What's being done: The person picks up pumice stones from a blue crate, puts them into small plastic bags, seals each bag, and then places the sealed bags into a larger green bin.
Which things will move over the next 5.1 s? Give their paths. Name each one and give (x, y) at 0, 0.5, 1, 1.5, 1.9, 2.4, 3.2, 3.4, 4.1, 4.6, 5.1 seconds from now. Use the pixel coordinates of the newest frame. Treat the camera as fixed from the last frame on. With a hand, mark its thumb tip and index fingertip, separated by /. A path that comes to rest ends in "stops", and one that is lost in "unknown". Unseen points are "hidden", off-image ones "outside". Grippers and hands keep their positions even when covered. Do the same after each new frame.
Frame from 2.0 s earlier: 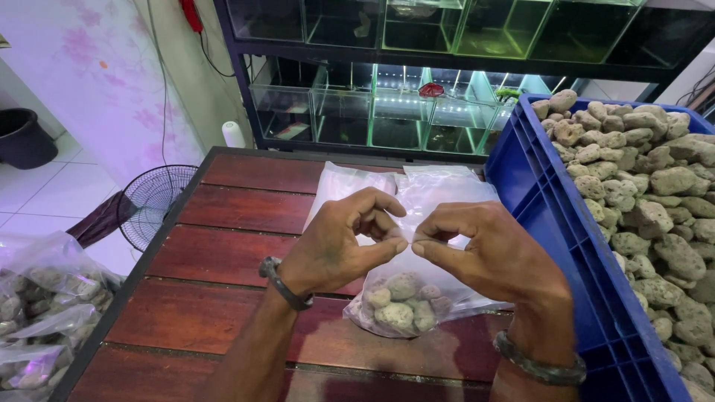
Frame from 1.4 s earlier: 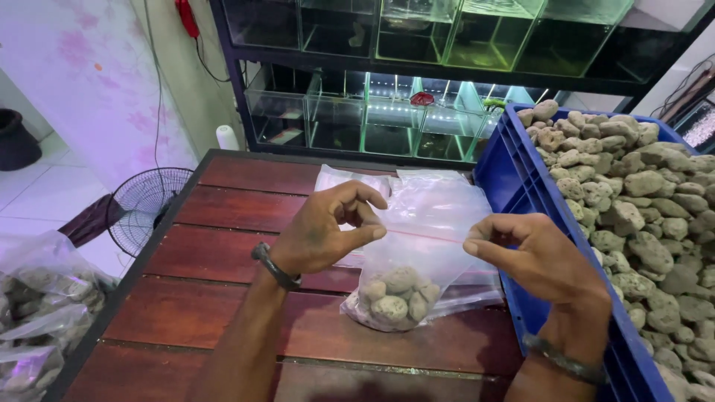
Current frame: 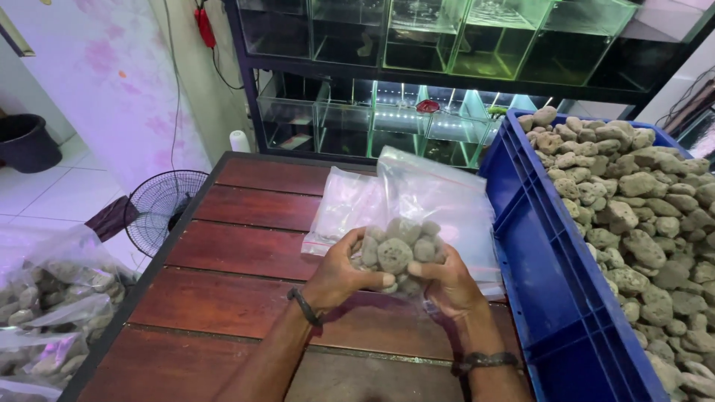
clear zip bag filled with pumice stones: (404, 237) (373, 215) (138, 234) (62, 264) (82, 280) (75, 288) (82, 297) stops
left hand: (390, 281)/(379, 231) (346, 250)/(344, 236) (100, 264)/(103, 260) (32, 281)/(35, 296) (64, 293)/(47, 306) (103, 320)/(42, 318) (346, 270)/(344, 277) (430, 289)/(414, 302) (436, 284)/(433, 284) (430, 264)/(426, 269) (444, 274)/(431, 269)
right hand: (401, 268)/(402, 232) (376, 243)/(376, 210) (154, 221)/(152, 214) (42, 241)/(50, 234) (124, 297)/(119, 270) (80, 289)/(92, 272) (419, 245)/(427, 237) (459, 282)/(458, 274) (454, 270)/(451, 263) (430, 274)/(440, 282) (432, 272)/(445, 284)

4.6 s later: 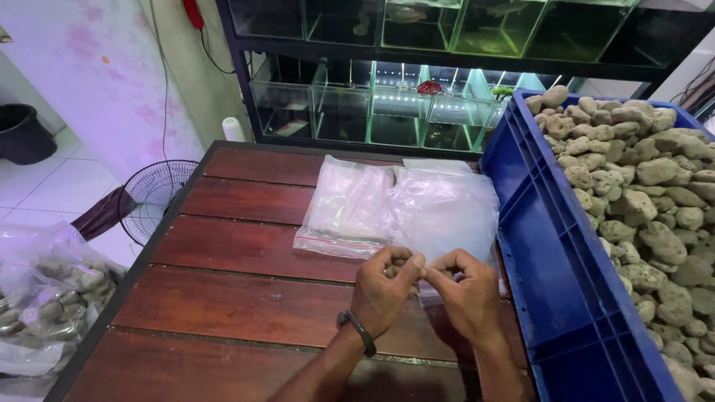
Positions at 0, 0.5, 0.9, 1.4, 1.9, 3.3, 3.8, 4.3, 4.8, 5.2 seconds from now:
clear plastic zip bag: (442, 229) (445, 240) (442, 256) (441, 257) (436, 252) (533, 307) (561, 313) (645, 331) (659, 359) (665, 351)
left hand: (420, 258)/(417, 262) (434, 269)/(422, 262) (422, 262)/(426, 267) (418, 259)/(421, 274) (418, 257)/(405, 279) (525, 296)/(525, 288) (553, 280)/(551, 261) outside outside outside/(706, 359)
right hand: (421, 267)/(431, 276) (423, 266)/(436, 278) (432, 265)/(432, 274) (429, 269)/(430, 276) (424, 265)/(419, 265) (619, 336)/(616, 324) (659, 315)/(668, 310) outside outside outside/(703, 309)

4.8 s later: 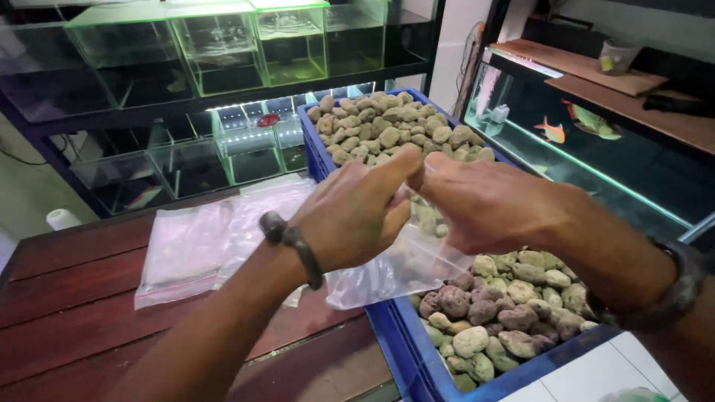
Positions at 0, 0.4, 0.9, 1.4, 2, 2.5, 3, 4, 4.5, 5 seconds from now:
clear plastic zip bag: (400, 259) (406, 251) (406, 257) (377, 277) (376, 291) (381, 293) (359, 297) (333, 299) (331, 281) (341, 284)
handful of pumice stones: hidden hidden hidden (468, 307) (471, 303) (483, 242) (361, 222) (298, 309) (296, 308) (304, 316)
left hand: (408, 202)/(417, 188) (411, 286)/(386, 244) (407, 254)/(385, 231) (379, 284)/(349, 255) (376, 292)/(349, 264) (383, 292)/(352, 261) (368, 276)/(358, 250) (339, 266)/(323, 258) (341, 269)/(321, 262) (348, 275)/(337, 266)
right hand: (439, 248)/(387, 179) (439, 246)/(401, 215) (430, 238)/(411, 235) (461, 348)/(449, 288) (445, 324)/(418, 296) (462, 258)/(464, 265) (350, 244)/(350, 260) (341, 260)/(351, 261) (406, 210)/(409, 221) (423, 304)/(408, 264)

